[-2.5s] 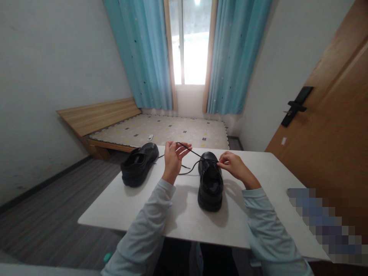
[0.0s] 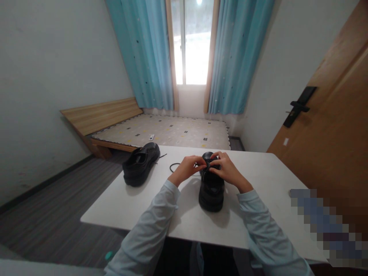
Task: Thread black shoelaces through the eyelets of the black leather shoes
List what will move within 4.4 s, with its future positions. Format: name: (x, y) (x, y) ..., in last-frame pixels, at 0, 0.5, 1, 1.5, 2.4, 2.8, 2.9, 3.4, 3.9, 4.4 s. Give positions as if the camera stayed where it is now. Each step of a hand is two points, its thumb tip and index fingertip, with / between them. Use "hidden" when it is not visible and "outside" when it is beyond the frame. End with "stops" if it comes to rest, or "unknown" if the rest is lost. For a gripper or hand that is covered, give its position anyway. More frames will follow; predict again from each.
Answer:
black shoelace: (203, 166) (206, 165) (213, 161) (216, 164) (212, 168) (210, 165) (202, 163) stops
left hand: (206, 167)/(206, 167) (211, 173)/(208, 155) (210, 172)/(209, 157) (210, 172)/(208, 157) (210, 173)/(208, 159) (202, 158)/(202, 153) (194, 152)/(194, 151) (186, 167)/(187, 164) (185, 167)/(186, 168) (191, 155)/(191, 156)
right hand: (209, 169)/(207, 168) (210, 168)/(210, 169) (225, 154)/(225, 157) (227, 155)/(227, 160) (218, 173)/(215, 167) (220, 163)/(218, 161) (222, 158)/(220, 158) (223, 153)/(222, 157) stops

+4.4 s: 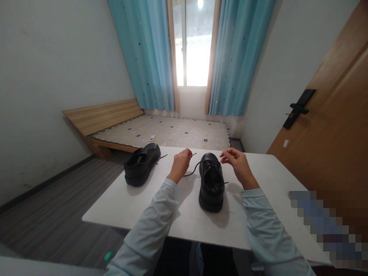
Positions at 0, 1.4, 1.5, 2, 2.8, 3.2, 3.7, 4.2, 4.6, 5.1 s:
black shoelace: (200, 163) (210, 155) (212, 155) (215, 158) (215, 159) (216, 160) stops
left hand: (191, 156)/(191, 156) (203, 159)/(205, 158) (203, 160)/(205, 159) (205, 161)/(208, 161) (205, 162)/(209, 162) (206, 163)/(213, 164) (208, 162)/(215, 164) unknown
right hand: (222, 151)/(223, 156) (218, 155)/(219, 156) (220, 155)/(221, 155) (222, 164)/(225, 164) (219, 165)/(223, 165) (220, 163)/(221, 167) (221, 165)/(225, 167) (219, 166)/(223, 167) stops

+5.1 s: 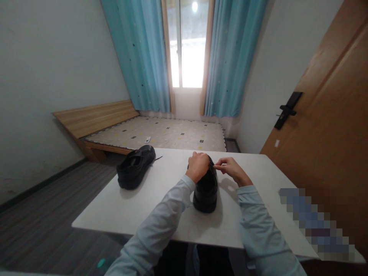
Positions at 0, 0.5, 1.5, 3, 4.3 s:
black shoelace: (211, 164) (211, 163) (207, 161) (190, 158) (202, 164)
left hand: (206, 164)/(207, 165) (209, 163)/(209, 164) (192, 152)/(190, 154) (157, 142)/(158, 145) (199, 165)/(199, 163)
right hand: (213, 167)/(217, 169) (213, 165)/(214, 164) (224, 153)/(224, 157) (209, 171)/(207, 159) (207, 164)/(206, 168)

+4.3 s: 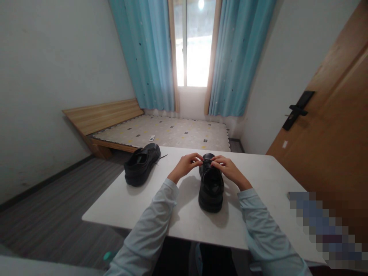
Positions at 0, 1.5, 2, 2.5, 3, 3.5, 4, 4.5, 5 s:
black shoelace: (206, 163) (206, 164) (206, 162) (209, 163) (219, 157) (223, 162) (216, 166) stops
left hand: (204, 163)/(203, 161) (205, 166)/(204, 164) (208, 167)/(205, 159) (210, 175)/(209, 156) (210, 174)/(209, 157) (209, 174)/(209, 158) (209, 174)/(209, 159) (209, 174)/(209, 159) (213, 172)/(211, 168)
right hand: (212, 163)/(210, 167) (210, 165)/(207, 166) (208, 165)/(207, 166) (211, 163)/(212, 165) (238, 148)/(236, 151) (253, 145)/(252, 150) (217, 165)/(220, 166) (216, 168)/(219, 165) (213, 167)/(215, 164)

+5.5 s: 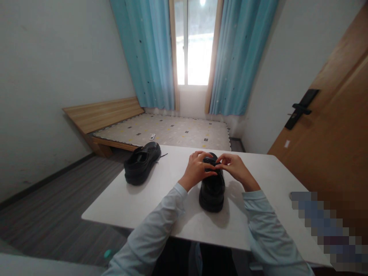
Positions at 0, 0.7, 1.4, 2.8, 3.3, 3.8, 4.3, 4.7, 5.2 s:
left hand: (217, 174)/(216, 169) (215, 171)/(215, 170) (212, 162)/(211, 162) (206, 157)/(204, 159) (208, 160)/(206, 161) (210, 161)/(207, 161) (204, 159)/(203, 161) (202, 159)/(201, 162) (205, 160)/(204, 160)
right hand: (214, 166)/(217, 164) (214, 176)/(213, 154) (215, 176)/(212, 155) (220, 158)/(220, 159) (215, 159)/(218, 161) (213, 160)/(216, 162) (220, 159)/(221, 162) (220, 160)/(222, 163) (219, 163)/(218, 162)

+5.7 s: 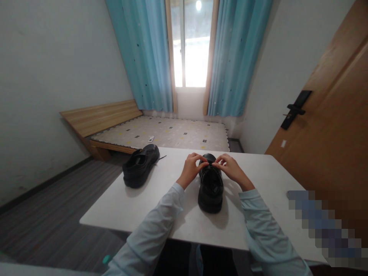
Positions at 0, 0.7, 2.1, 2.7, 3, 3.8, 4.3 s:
left hand: (208, 164)/(207, 163) (203, 162)/(202, 163) (202, 159)/(202, 162) (199, 163)/(198, 165) (198, 164)/(197, 166) (202, 162)/(203, 159) (212, 167)/(208, 168)
right hand: (212, 163)/(215, 165) (214, 162)/(218, 165) (219, 162)/(219, 165) (221, 166)/(223, 170) (222, 167)/(223, 171) (217, 163)/(216, 162) (212, 167)/(215, 168)

